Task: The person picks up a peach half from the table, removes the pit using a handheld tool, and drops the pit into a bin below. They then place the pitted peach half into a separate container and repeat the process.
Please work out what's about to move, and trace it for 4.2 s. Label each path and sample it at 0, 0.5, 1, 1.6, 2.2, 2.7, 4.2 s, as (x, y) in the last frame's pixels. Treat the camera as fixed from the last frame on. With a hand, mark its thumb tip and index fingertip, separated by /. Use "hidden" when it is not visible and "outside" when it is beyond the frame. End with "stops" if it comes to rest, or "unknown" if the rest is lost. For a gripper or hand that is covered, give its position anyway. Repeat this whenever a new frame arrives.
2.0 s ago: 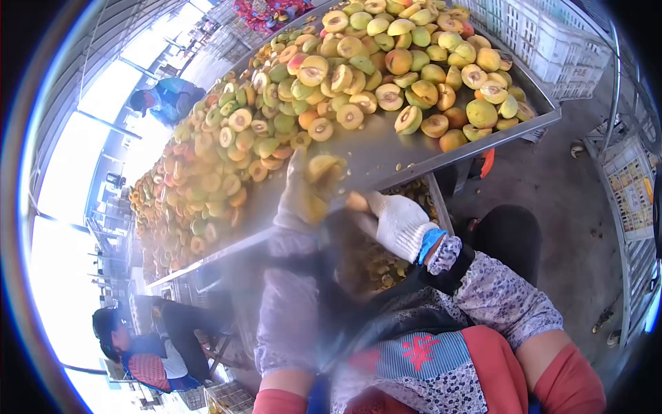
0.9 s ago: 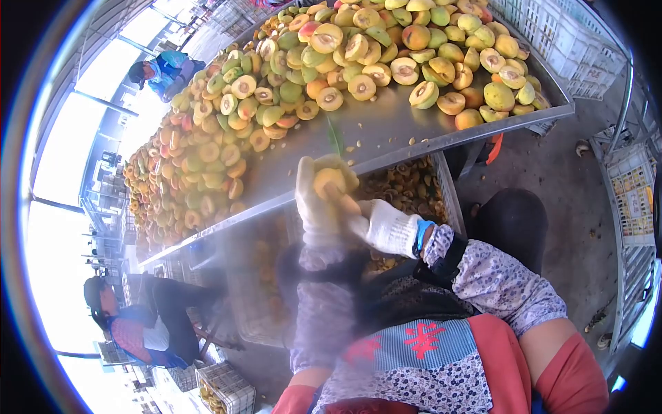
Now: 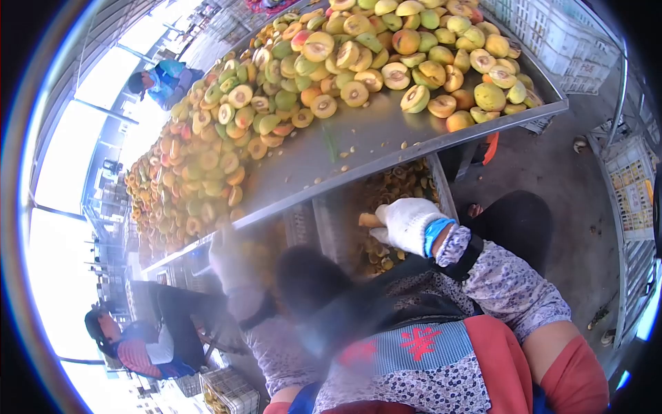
wooden-handled pitting tool: (369, 220) (382, 221) (374, 187) (342, 190) (342, 202) (345, 218) (334, 222)
yellow-green peach half: (415, 99) (417, 98) (315, 144) (316, 183) (322, 191) (329, 201) (327, 201)
left hand: (232, 223)/(233, 221) (423, 95)/(404, 80) (297, 133)/(305, 127) (276, 169)/(310, 156) (294, 171)/(319, 167) (316, 165)/(338, 187) (306, 178)/(329, 184)
right hand: (373, 233)/(387, 224) (392, 229)/(397, 228) (372, 199)/(377, 197) (342, 200)/(353, 198) (337, 220)/(346, 224) (338, 231)/(348, 240) (332, 230)/(340, 260)

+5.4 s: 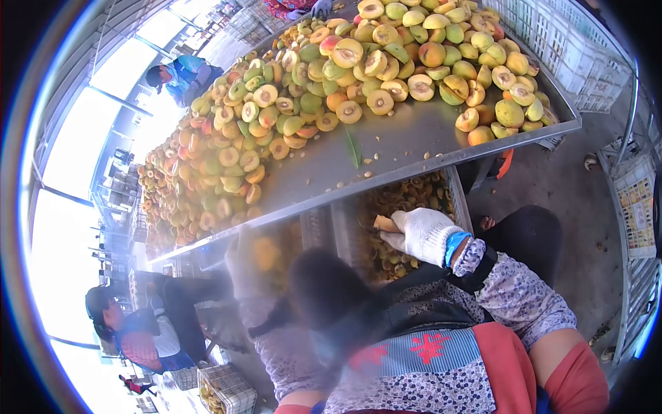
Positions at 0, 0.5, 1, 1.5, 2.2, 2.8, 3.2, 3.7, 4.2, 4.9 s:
wooden-handled pitting tool: (385, 224) (376, 214) (358, 186) (358, 195) (359, 210) (359, 206) (356, 213) (362, 221) stops
yellow peach half: hidden hidden (308, 158) (340, 183) (342, 197) (339, 192) (342, 203) (344, 208) (346, 199) (351, 206)
left hand: (245, 225)/(254, 225) (315, 126)/(299, 114) (291, 150)/(300, 141) (316, 166)/(338, 158) (318, 182)/(338, 174) (307, 177)/(335, 167) (306, 182)/(344, 179) (321, 176)/(352, 184) (334, 173)/(351, 178) (333, 178)/(357, 183)
right hand: (385, 237)/(399, 226) (378, 224)/(393, 216) (361, 204)/(369, 197) (358, 207)/(372, 203) (351, 221)/(355, 220) (351, 215)/(353, 216) (351, 221)/(362, 222) (361, 236)/(372, 237) (353, 231)/(355, 257) (358, 239)/(367, 261)

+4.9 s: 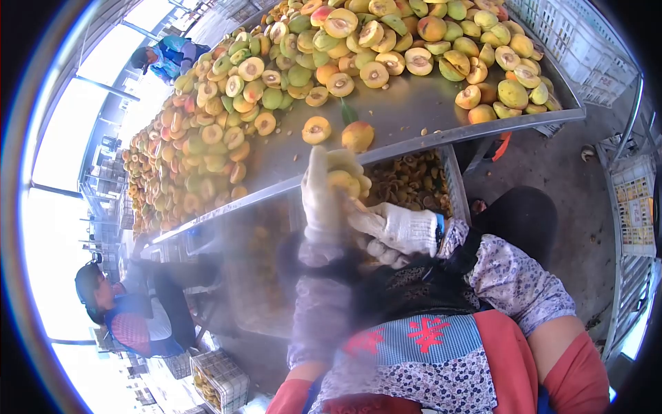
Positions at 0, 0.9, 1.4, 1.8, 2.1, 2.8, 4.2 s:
wooden-handled pitting tool: (354, 206) (356, 215) (363, 198) (364, 164) (358, 171) (345, 197) (356, 205)
yellow peach half: (342, 184) (328, 187) hidden hidden hidden hidden hidden
orange-yellow peach half: (317, 129) (317, 129) (317, 129) (325, 128) (335, 161) (328, 181) (344, 187)
left hand: (323, 153)/(349, 158) (304, 155)/(322, 155) (250, 153)/(242, 151) (329, 125)/(325, 123) (310, 145)/(320, 139) (309, 156)/(327, 164) (326, 153)/(342, 170)
right hand: (350, 220)/(359, 245) (353, 234)/(356, 227) (365, 211)/(378, 207) (366, 183)/(377, 178) (358, 185)/(367, 180) (342, 211)/(347, 212) (353, 212)/(363, 241)

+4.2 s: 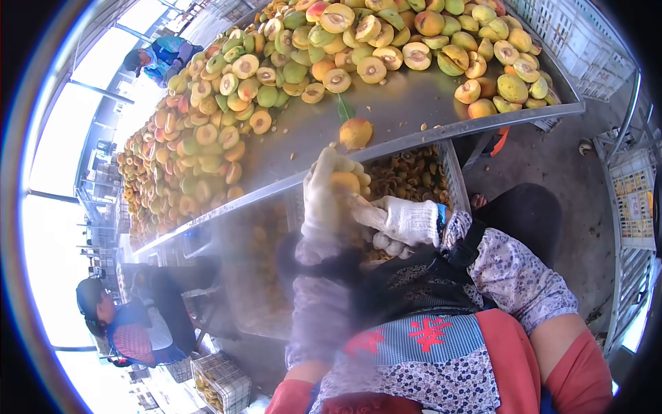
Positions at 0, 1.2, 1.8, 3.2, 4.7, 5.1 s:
wooden-handled pitting tool: (357, 203) (387, 189) (362, 171) (344, 201) (362, 170) (355, 164)
red-blushed peach half: (356, 132) (358, 127) (334, 159) (338, 181) hidden hidden
yellow peach half: (261, 121) (261, 121) (261, 121) (261, 121) (286, 120) (335, 146)
left hand: (324, 150)/(342, 167) (368, 121)/(342, 107) (300, 129)/(341, 129) (319, 150)/(347, 162) (292, 118)/(286, 114) (333, 136)/(329, 129)
right hand: (354, 211)/(364, 239) (387, 202)/(403, 199) (364, 187)/(374, 179) (348, 211)/(357, 244) (362, 186)/(378, 177) (359, 179)/(373, 174)

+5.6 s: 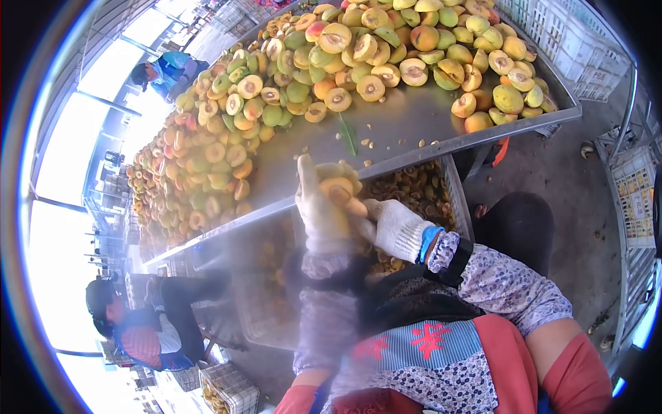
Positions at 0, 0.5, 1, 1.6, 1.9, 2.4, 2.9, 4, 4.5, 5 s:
wooden-handled pitting tool: (354, 205) (353, 211) (376, 231) (362, 214) (383, 187) (385, 186) (350, 170) (345, 203) (339, 222) (383, 226)
large yellow peach half: (335, 38) (335, 38) (335, 38) (335, 38) (336, 36) (329, 100) (320, 157) (326, 192) (328, 204) (257, 251)
left hand: (306, 159)/(337, 168) (307, 165)/(341, 179) (297, 164)/(317, 177) (252, 166)/(241, 157) (342, 21)/(312, 5) (344, 105)/(336, 86) (287, 138)/(311, 132) (297, 160)/(322, 152) (314, 169)/(339, 164) (249, 230)/(251, 217)
right hand: (353, 220)/(361, 218) (351, 222)/(358, 252) (379, 244)/(389, 237) (368, 227)/(379, 221) (390, 198)/(394, 194) (387, 201)/(401, 189) (350, 185)/(364, 183) (344, 216)/(352, 218) (342, 223)/(356, 258) (389, 239)/(401, 229)

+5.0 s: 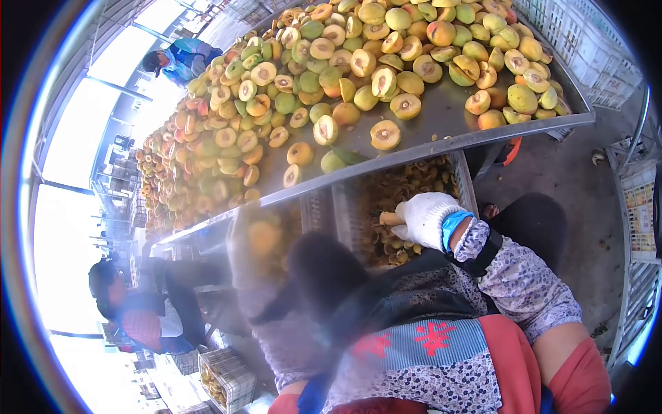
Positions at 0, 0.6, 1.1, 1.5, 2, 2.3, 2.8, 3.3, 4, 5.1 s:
wooden-handled pitting tool: (391, 218) (357, 191) (359, 180) (358, 195) (359, 194) (359, 202) (359, 207) (360, 221) (393, 190) (359, 202)
small yellow peach half: (293, 176) (297, 161) (332, 171) (339, 181) (343, 175) (345, 181) (337, 191) (312, 199) hidden hidden
orange-yellow peach half: (300, 154) (300, 154) (300, 154) (300, 154) (300, 154) (300, 154) (300, 154) (300, 154) (304, 138) (347, 175)
left hand: (256, 215)/(259, 202) (298, 148)/(296, 148) (302, 145)/(337, 141) (319, 151)/(339, 148) (326, 157)/(351, 153) (323, 149)/(352, 159) (314, 156)/(331, 172) (284, 170)/(297, 188) (321, 148)/(304, 133) (336, 161)/(345, 157)
right hand: (397, 231)/(410, 222) (361, 204)/(372, 199) (360, 195)/(373, 189) (358, 207)/(369, 201) (354, 205)/(360, 236) (353, 215)/(357, 237) (353, 221)/(362, 234) (363, 233)/(375, 248) (394, 199)/(411, 193) (351, 220)/(348, 219)

